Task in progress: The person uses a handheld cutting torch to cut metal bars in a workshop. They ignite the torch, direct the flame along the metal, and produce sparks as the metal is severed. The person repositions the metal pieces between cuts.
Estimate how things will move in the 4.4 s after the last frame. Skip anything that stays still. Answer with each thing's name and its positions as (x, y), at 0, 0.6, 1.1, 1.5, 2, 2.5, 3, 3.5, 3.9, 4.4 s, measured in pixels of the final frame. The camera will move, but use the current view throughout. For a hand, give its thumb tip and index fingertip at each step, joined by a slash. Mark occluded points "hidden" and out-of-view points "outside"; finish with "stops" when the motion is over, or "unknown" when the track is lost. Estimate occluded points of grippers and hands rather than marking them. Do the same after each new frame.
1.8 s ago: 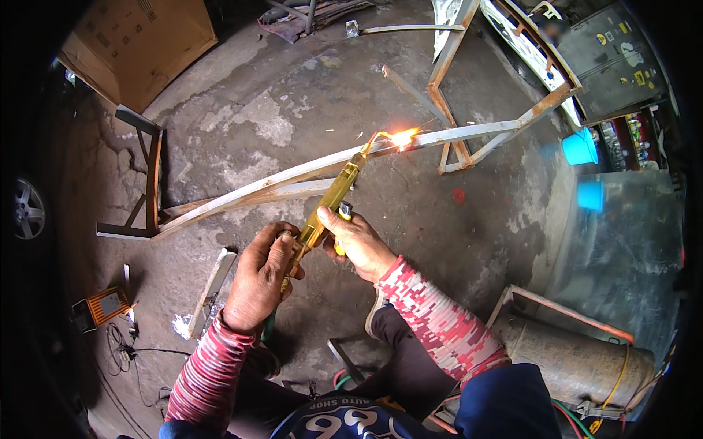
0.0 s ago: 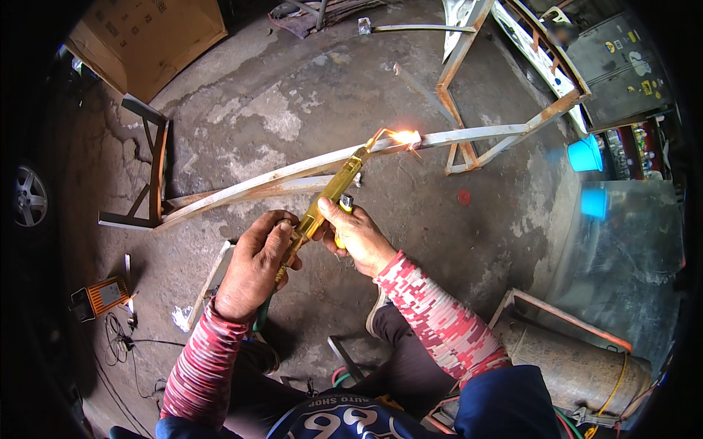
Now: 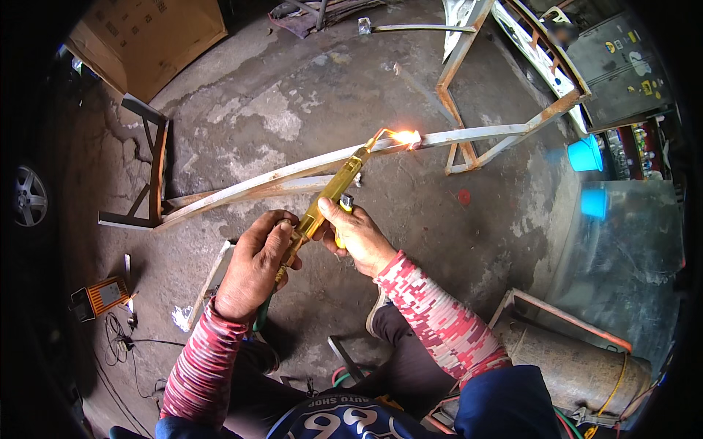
brass cutting torch: (327, 198) (331, 191) (333, 192) (334, 193) (336, 194) (336, 195) (337, 199) stops
yellow lighter: (344, 221) (346, 214) (348, 215) (350, 216) (351, 217) (351, 218) (352, 221) (354, 223) stops
left hand: (285, 221)/(295, 219) (288, 217)/(298, 217) (293, 219)/(301, 220) (295, 219)/(303, 220) (301, 219)/(303, 226) (296, 223)/(303, 222) (299, 224)/(305, 228) (305, 224)/(306, 232) (306, 225)/(307, 233) (307, 230)/(307, 231)
right hand: (325, 194)/(315, 219) (329, 190)/(317, 216) (331, 193)/(319, 217) (333, 194)/(321, 218) (332, 195)/(324, 217) (333, 197)/(322, 219) (333, 199)/(325, 220) (336, 199)/(326, 221) stops

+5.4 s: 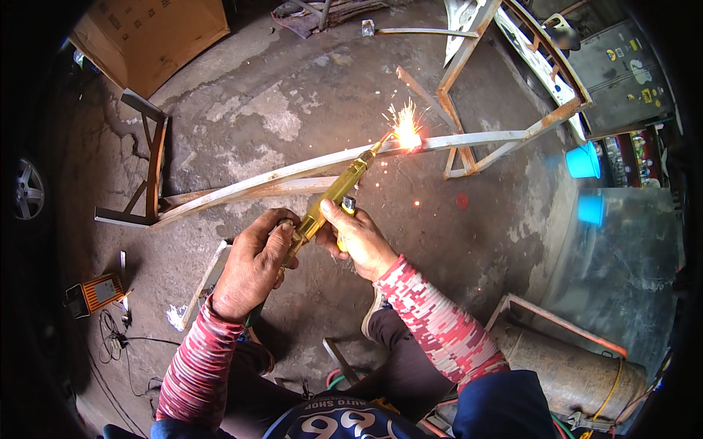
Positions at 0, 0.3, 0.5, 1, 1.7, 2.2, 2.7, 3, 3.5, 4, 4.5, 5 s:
left hand: (287, 224)/(296, 223) (287, 224)/(297, 223) (289, 224)/(297, 225) (297, 223)/(296, 234) (290, 227)/(299, 225) (293, 226)/(299, 224) (302, 226)/(295, 229) (296, 228)/(297, 227) (293, 228)/(299, 225) (293, 228)/(299, 227) (293, 227)/(300, 226) (303, 227)/(296, 230)

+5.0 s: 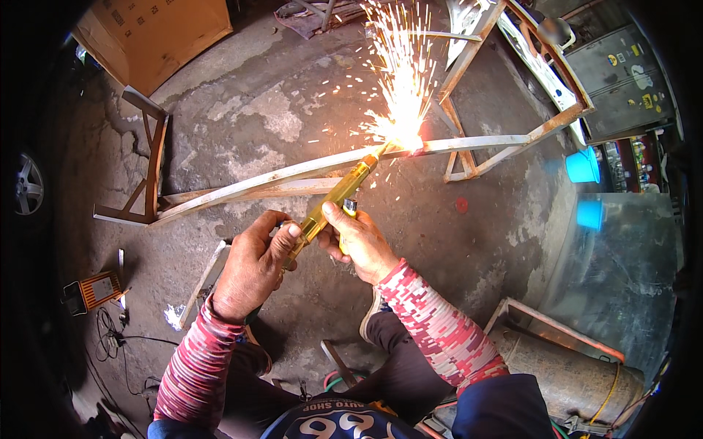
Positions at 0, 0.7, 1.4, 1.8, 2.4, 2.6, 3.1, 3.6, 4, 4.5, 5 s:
brass cutting torch: (333, 199) (334, 201) (335, 201) (334, 201) (330, 197) (328, 196) (327, 198) (327, 199) (327, 199) (334, 195) (318, 199)
yellow lighter: (348, 225) (347, 227) (350, 227) (347, 226) (345, 223) (342, 221) (342, 222) (341, 224) (341, 223) (338, 203) (322, 189)
left hand: (299, 228)/(293, 230) (291, 231)/(294, 225) (294, 233)/(298, 229) (292, 230)/(298, 228) (285, 224)/(294, 226) (282, 221)/(291, 224) (282, 223)/(290, 226) (288, 222)/(287, 231) (287, 225)/(286, 233) (292, 228)/(293, 225) (284, 217)/(289, 215)
right hand: (331, 200)/(320, 223) (326, 207)/(319, 220) (330, 205)/(322, 225) (328, 205)/(322, 226) (323, 204)/(321, 224) (322, 203)/(320, 224) (321, 203)/(318, 227) (321, 203)/(317, 226) (319, 206)/(317, 229) (320, 190)/(314, 217) (303, 180)/(299, 203)

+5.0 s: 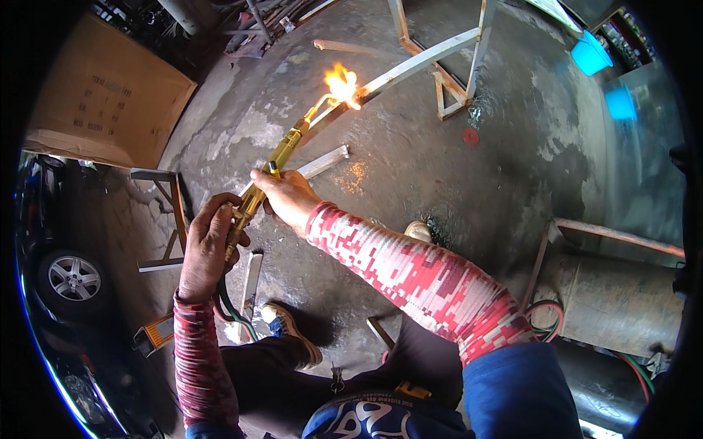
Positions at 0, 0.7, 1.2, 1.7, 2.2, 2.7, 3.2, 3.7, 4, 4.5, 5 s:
left hand: (225, 203)/(241, 202) (221, 202)/(238, 205) (219, 202)/(237, 203) (218, 201)/(236, 202) (218, 201)/(235, 203) (218, 199)/(234, 206) (218, 197)/(233, 213) stops
right hand: (252, 171)/(259, 191) (248, 176)/(260, 196) (245, 175)/(259, 198) (245, 175)/(258, 198) (244, 175)/(259, 199) (245, 176)/(257, 199) (241, 178)/(258, 192) (240, 176)/(254, 196) (240, 175)/(253, 202) (239, 177)/(252, 191) (244, 182)/(259, 202)

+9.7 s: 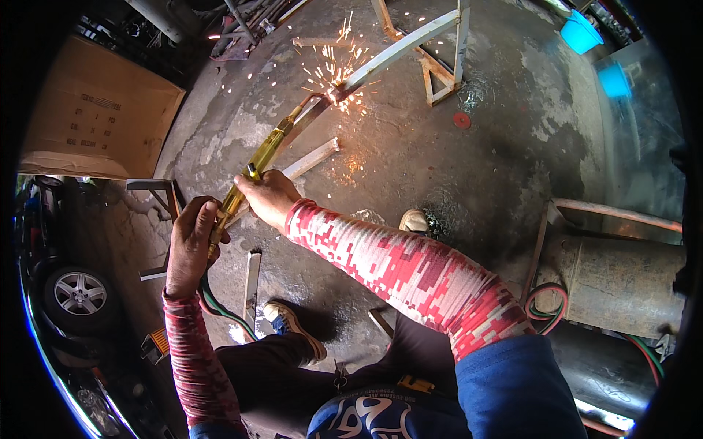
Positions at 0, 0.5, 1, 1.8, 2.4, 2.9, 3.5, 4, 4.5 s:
brass cutting torch: (248, 179) (248, 179) (249, 179) (250, 179) (260, 170) (260, 178) (298, 192) (306, 189) (309, 185)
yellow lighter: (254, 171) (254, 171) (253, 170) (254, 171) hidden hidden (293, 184) (300, 185) (303, 184)
left hand: (210, 200)/(222, 208) (211, 201)/(223, 207) (213, 201)/(222, 205) (215, 206)/(222, 202) (242, 207)/(239, 195) (250, 217)/(243, 201) (296, 261)/(283, 243) (309, 257)/(298, 241) (311, 255)/(302, 239)
right hand: (236, 176)/(251, 199) (235, 177)/(248, 197) (237, 176)/(249, 196) (239, 176)/(249, 198) (260, 161)/(270, 183) (253, 168)/(266, 192) (277, 199)/(289, 204) (289, 200)/(302, 205) (288, 201)/(305, 204)

